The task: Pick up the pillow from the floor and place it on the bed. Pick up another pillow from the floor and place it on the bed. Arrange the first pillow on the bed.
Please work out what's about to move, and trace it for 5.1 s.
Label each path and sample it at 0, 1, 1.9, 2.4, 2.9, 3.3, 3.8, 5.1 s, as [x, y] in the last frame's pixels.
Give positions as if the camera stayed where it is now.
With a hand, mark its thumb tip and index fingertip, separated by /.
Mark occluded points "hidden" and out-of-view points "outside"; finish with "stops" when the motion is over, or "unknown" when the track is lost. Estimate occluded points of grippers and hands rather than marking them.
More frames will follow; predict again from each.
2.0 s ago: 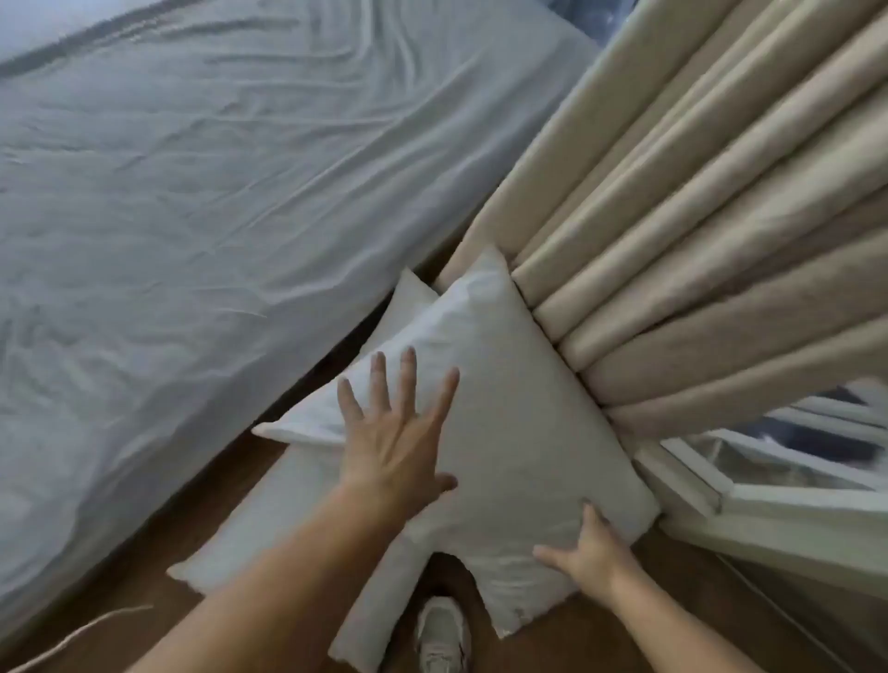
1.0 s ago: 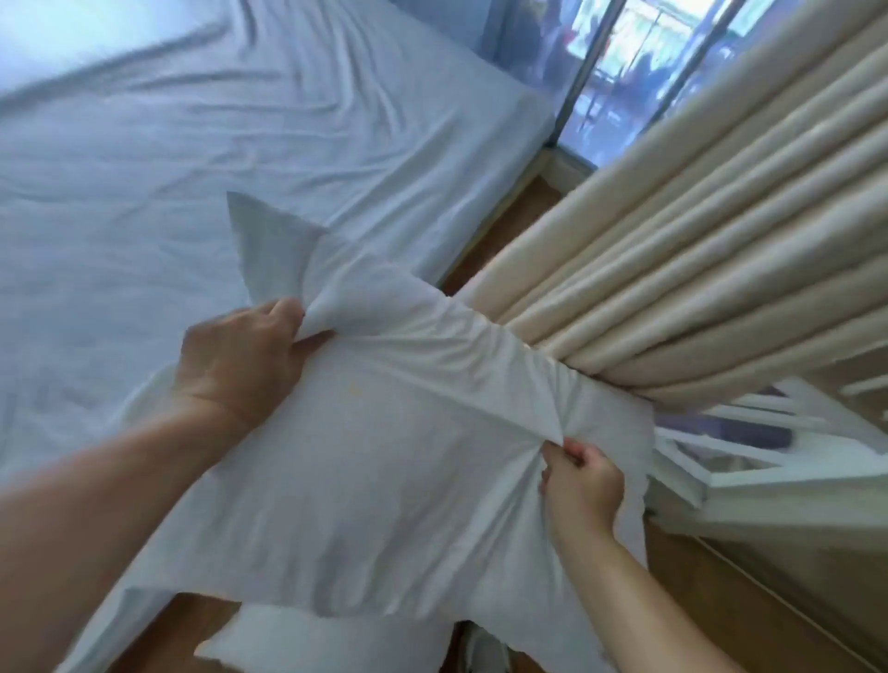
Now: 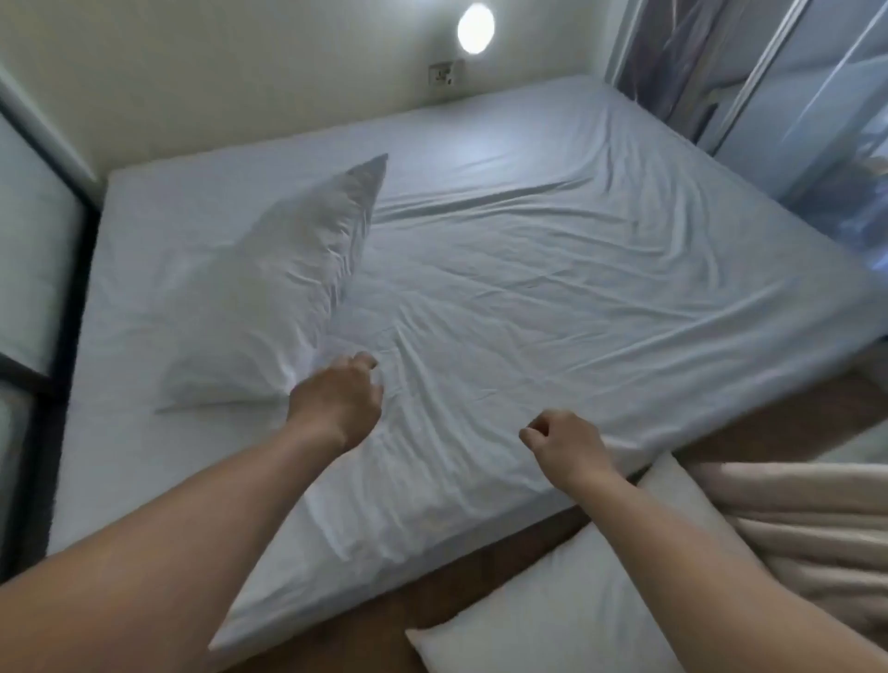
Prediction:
white pillow: [271, 298] [271, 298] [271, 298] [271, 298] [307, 281] [262, 214] [154, 195] [186, 226]
white pillow: [583, 611] [607, 655] [485, 276] stops
left hand: [376, 378]/[371, 357] [618, 618]/[602, 598] [332, 269]/[305, 250] [249, 277]/[232, 259] [294, 264]/[265, 257] [225, 206]/[222, 212] [136, 203]/[120, 196] [132, 290]/[139, 287]
right hand: [521, 428]/[525, 436] [660, 657]/outside [447, 277]/[462, 268] [327, 261]/[352, 253] [309, 252]/[356, 239] [283, 187]/[293, 185] [185, 181]/[214, 175] [220, 207]/[247, 212]

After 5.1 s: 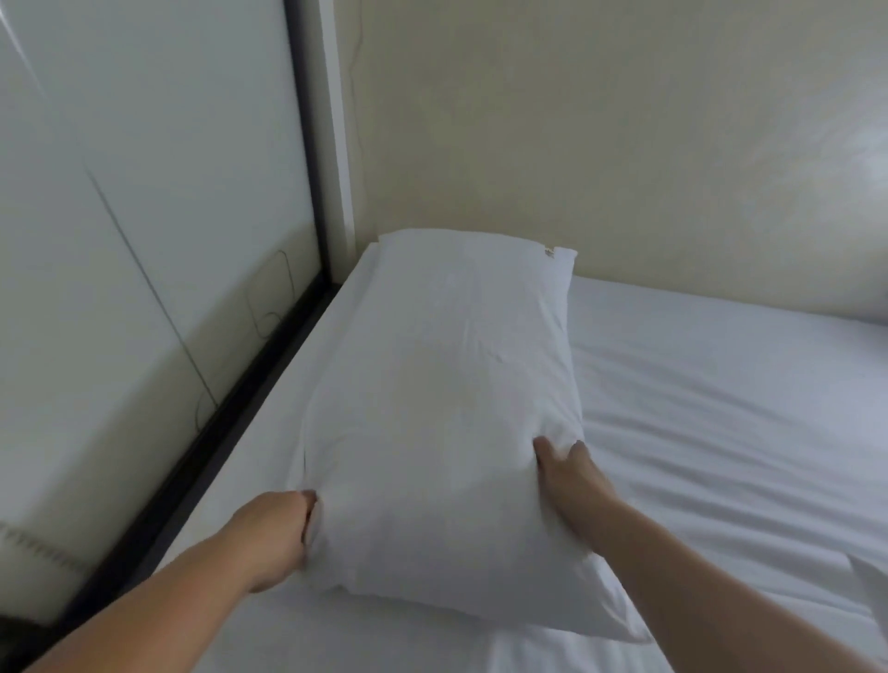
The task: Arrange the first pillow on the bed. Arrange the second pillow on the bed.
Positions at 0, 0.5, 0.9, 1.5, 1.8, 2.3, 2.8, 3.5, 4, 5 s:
white pillow: [451, 416] [443, 410] [471, 407] stops
white pillow: [874, 590] [874, 590] [874, 590] [874, 590] [874, 590] outside outside outside outside hidden
left hand: [298, 537]/[315, 515] [415, 450]/[402, 402] [415, 520]/[381, 465] outside unknown
right hand: [542, 431]/[570, 442] [467, 441]/[481, 400] [564, 533]/[569, 505] outside outside outside unknown

